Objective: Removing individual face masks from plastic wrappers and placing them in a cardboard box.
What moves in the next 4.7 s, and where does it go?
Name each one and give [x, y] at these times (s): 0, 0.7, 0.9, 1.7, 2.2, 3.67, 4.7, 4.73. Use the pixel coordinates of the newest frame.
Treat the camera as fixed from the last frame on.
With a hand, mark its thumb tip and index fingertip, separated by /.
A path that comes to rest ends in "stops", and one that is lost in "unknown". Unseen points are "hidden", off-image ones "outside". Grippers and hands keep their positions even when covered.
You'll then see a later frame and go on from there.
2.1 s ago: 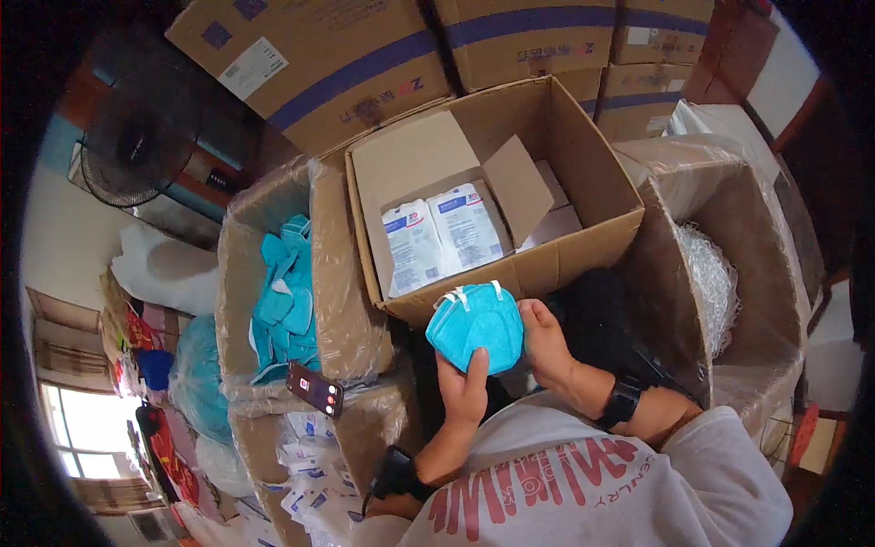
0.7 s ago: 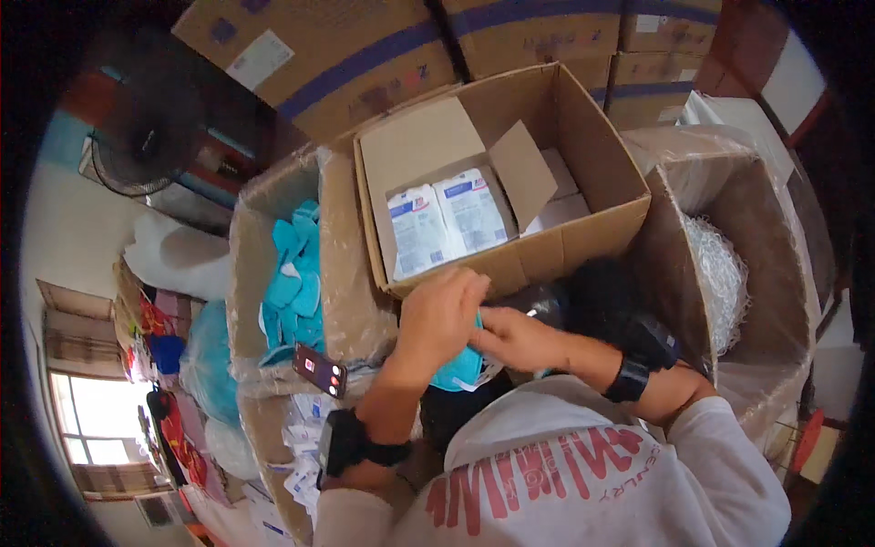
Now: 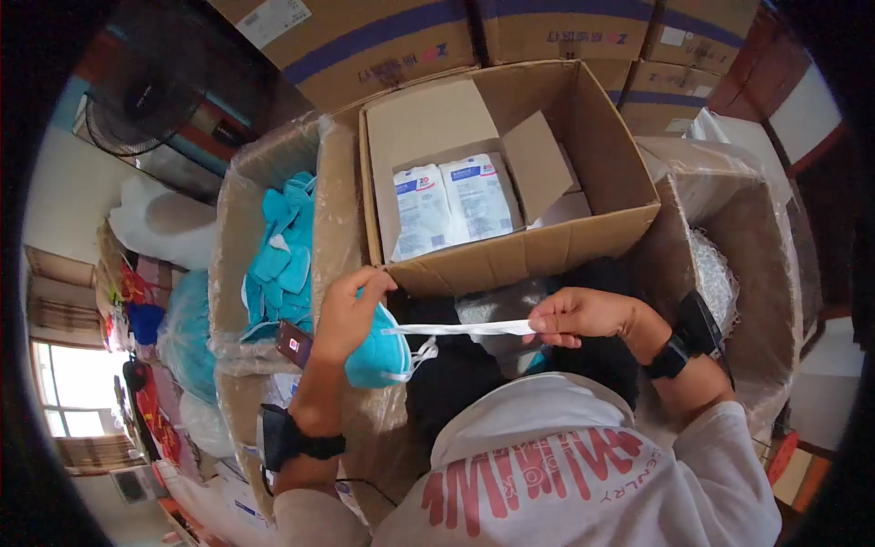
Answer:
pair of teal face masks: [377, 351] [461, 425] [470, 408] hidden hidden [390, 284] [321, 289] [317, 295]
white elastic straps: [458, 330] [480, 360] [481, 346] hidden hidden [461, 297] [417, 316] [420, 314]
left hand: [387, 276]/[389, 287] [493, 389]/[503, 377] [488, 360]/[492, 343] [517, 435]/[512, 439] [517, 434]/[509, 441] [317, 186]/[336, 205] [256, 221]/[273, 226] [263, 229]/[277, 236]
right hand: [535, 324]/[531, 345] [498, 336]/[497, 343] [498, 369]/[493, 365] [586, 434]/[589, 434] [625, 429]/[632, 433] [493, 281]/[460, 346] [488, 347]/[500, 369] [493, 342]/[504, 365]

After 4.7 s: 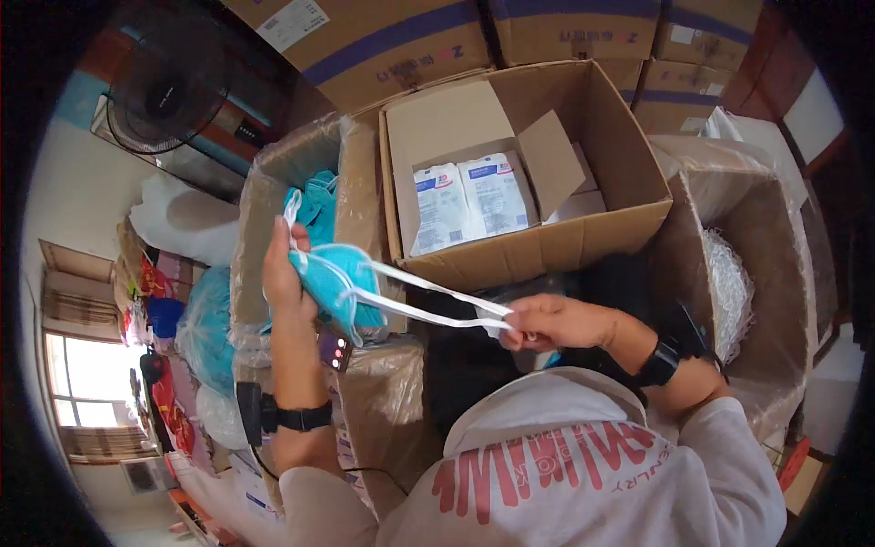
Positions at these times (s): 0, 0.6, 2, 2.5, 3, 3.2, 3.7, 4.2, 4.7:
pair of teal face masks: [336, 283] [462, 396] [468, 395] [499, 400] [490, 410] [487, 401] [455, 382] [478, 361] [462, 356]
white elastic straps: [435, 302] [482, 344] [460, 351] [513, 414] [530, 426] [515, 411] [475, 321] [485, 304] [468, 330]
left hand: [286, 222]/[299, 229] [498, 377]/[498, 354] [448, 340]/[468, 341] [513, 433]/[519, 420] [513, 444]/[517, 432] [512, 430]/[515, 417] [463, 326]/[471, 332] [468, 319]/[469, 304] [440, 299]/[454, 306]
right hand: [504, 329]/[515, 353] [488, 364]/[494, 362] [500, 376]/[497, 365] [560, 427]/[557, 423] [628, 427]/[629, 430] [661, 374]/[663, 386] [535, 305]/[526, 305] [510, 307]/[502, 289] [538, 331]/[530, 270]

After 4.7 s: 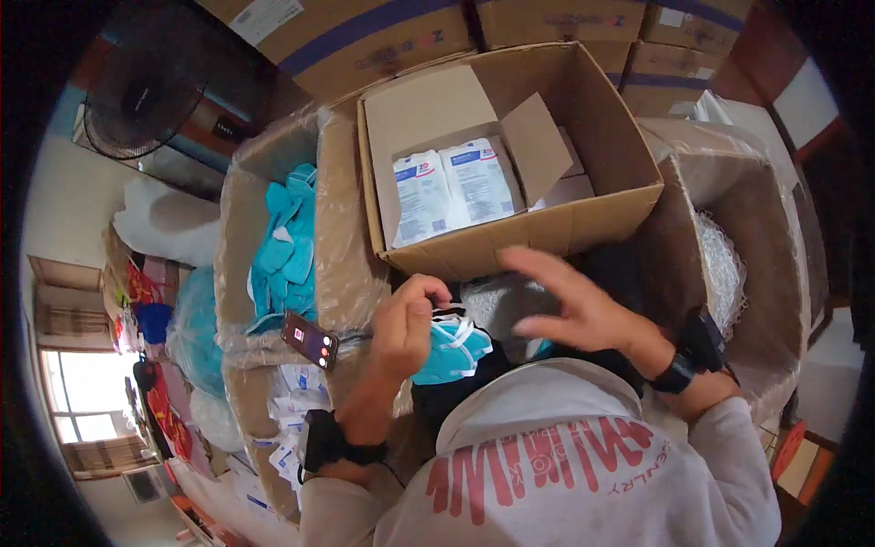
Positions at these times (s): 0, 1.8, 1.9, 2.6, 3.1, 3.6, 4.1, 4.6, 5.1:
pair of teal face masks: [450, 351] [403, 253] [406, 255] [435, 224] [375, 281] [257, 240] [257, 240] hidden hidden
white elastic straps: [455, 325] [443, 258] [451, 260] [404, 283] [653, 208] hidden hidden hidden hidden
left hand: [424, 294]/[439, 300] [334, 184]/[371, 194] [342, 181]/[384, 192] [405, 180]/[427, 201] [312, 254]/[348, 250] [222, 269]/[238, 278] [470, 223]/[470, 206] unknown
right hand: [528, 325]/[518, 260] [491, 175]/[481, 208] [495, 168]/[481, 201] [397, 303]/[412, 292] [704, 207]/[676, 207] [715, 280]/[719, 285] [546, 213]/[540, 200] [491, 190]/[513, 183] [494, 180]/[506, 173]

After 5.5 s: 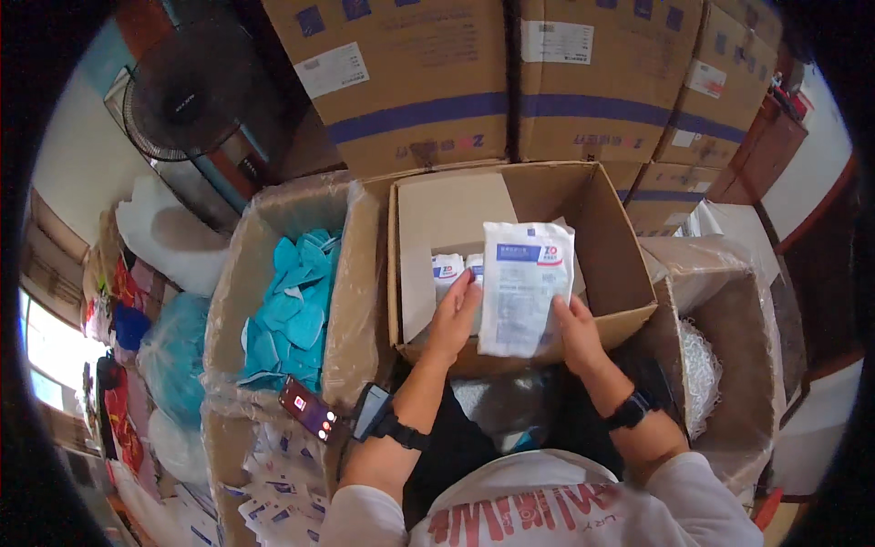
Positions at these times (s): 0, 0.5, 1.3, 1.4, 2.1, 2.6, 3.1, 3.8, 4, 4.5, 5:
white printed mask wrapper: [525, 289] [494, 419] [474, 452] [467, 441] [490, 424] [482, 427] [482, 439] [474, 449] [469, 454] [315, 470] [301, 508]
teal face mask with white straps: hidden hidden hidden hidden hidden hidden hidden [536, 470] [524, 475] [597, 228] [548, 307]
teal face mask with white straps: hidden hidden hidden hidden hidden hidden hidden hidden hidden [651, 343] [581, 408]
left hand: [474, 285]/[472, 273] [506, 398]/[504, 392] [480, 388]/[477, 395] [462, 367]/[462, 372] [461, 379]/[459, 376] [467, 393]/[463, 388] [465, 401]/[461, 396] [452, 432]/[450, 426] [467, 433]/[464, 429] [257, 463]/[259, 455] [239, 464]/[220, 461]
right hand: [554, 298]/[543, 293] [525, 406]/[526, 387] [510, 463]/[523, 449] [511, 476]/[526, 461] [518, 418]/[516, 407] [505, 415]/[503, 402] [485, 424]/[485, 414] [499, 439]/[499, 430] [490, 443]/[490, 433] [636, 314]/[621, 291] [584, 339]/[570, 340]

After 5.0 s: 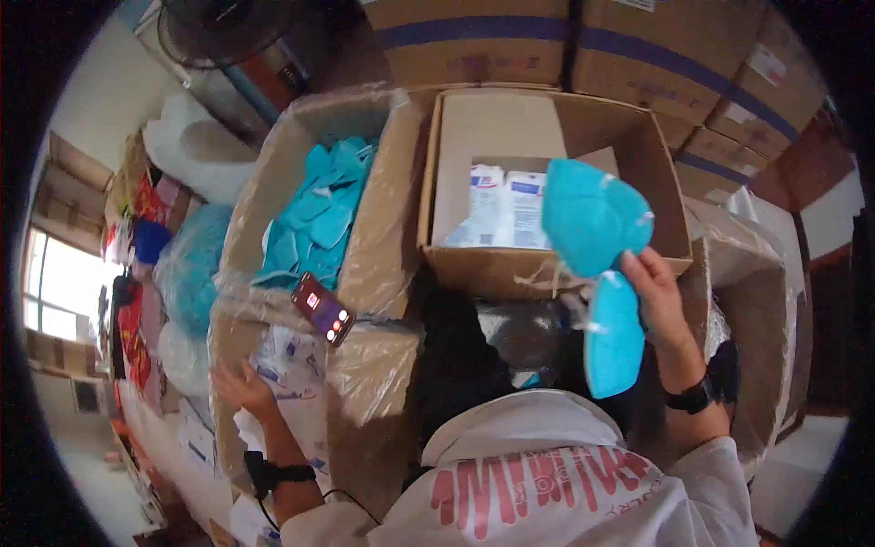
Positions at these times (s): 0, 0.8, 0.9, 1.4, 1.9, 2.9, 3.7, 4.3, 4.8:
teal face mask with white straps: [593, 217] [640, 250] [580, 275] [527, 315] [523, 349] [435, 314] [458, 428] hidden hidden
teal face mask with white straps: [612, 335] [508, 295] [516, 306] [515, 314] [518, 353] [430, 317] [454, 429] hidden hidden
left hand: [241, 362]/[221, 358] [490, 287]/[494, 276] [493, 287]/[506, 278] [505, 299]/[513, 290] [515, 333]/[514, 326] [422, 236]/[426, 260] [513, 389]/[507, 378] [520, 452]/[512, 457] [505, 452]/[498, 455]
right hand: [627, 259]/[611, 259] [671, 268]/[656, 253] [614, 291]/[600, 275] [550, 343]/[539, 328] [543, 337]/[535, 319] [576, 348]/[565, 365] [519, 394]/[523, 393] [605, 464]/[597, 459] [641, 461]/[630, 464]

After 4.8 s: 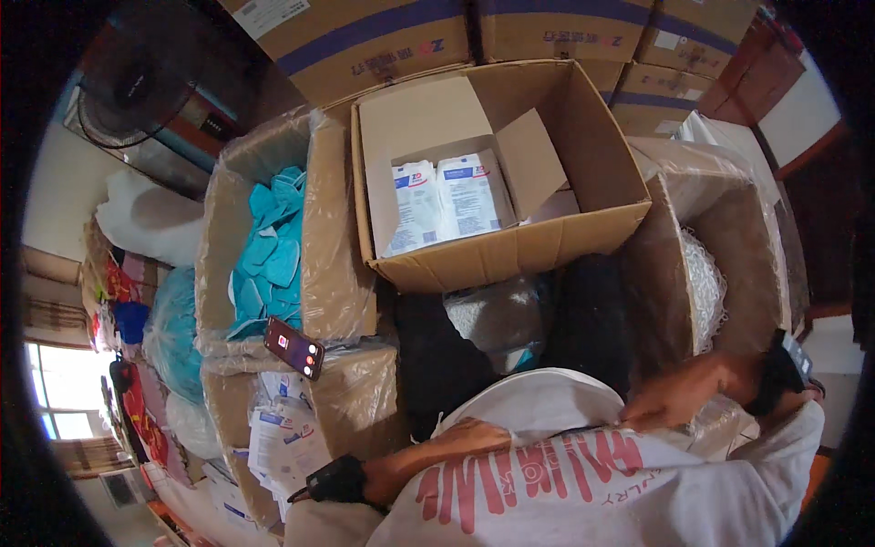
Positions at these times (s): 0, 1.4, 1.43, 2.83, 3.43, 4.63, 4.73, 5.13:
teal face mask with white straps: hidden [348, 311] [346, 312] [433, 403] [438, 456] [428, 378] [424, 373] [424, 371]
teal face mask with white straps: hidden [338, 322] [337, 323] [428, 406] [434, 457] [424, 383] [420, 379] [420, 376]
left hand: [499, 444]/[496, 448] [306, 209]/[323, 217] [303, 206]/[320, 215] [400, 317]/[428, 319] [488, 428]/[486, 414] [462, 338]/[460, 311] [460, 331]/[455, 305] [454, 293]/[449, 291]
right hand: [638, 428]/[630, 431] [456, 378]/[451, 398] [453, 380]/[448, 399] [449, 338]/[457, 333] [518, 433]/[525, 424] [547, 328]/[541, 338] [533, 319]/[527, 321] [466, 307]/[448, 262]

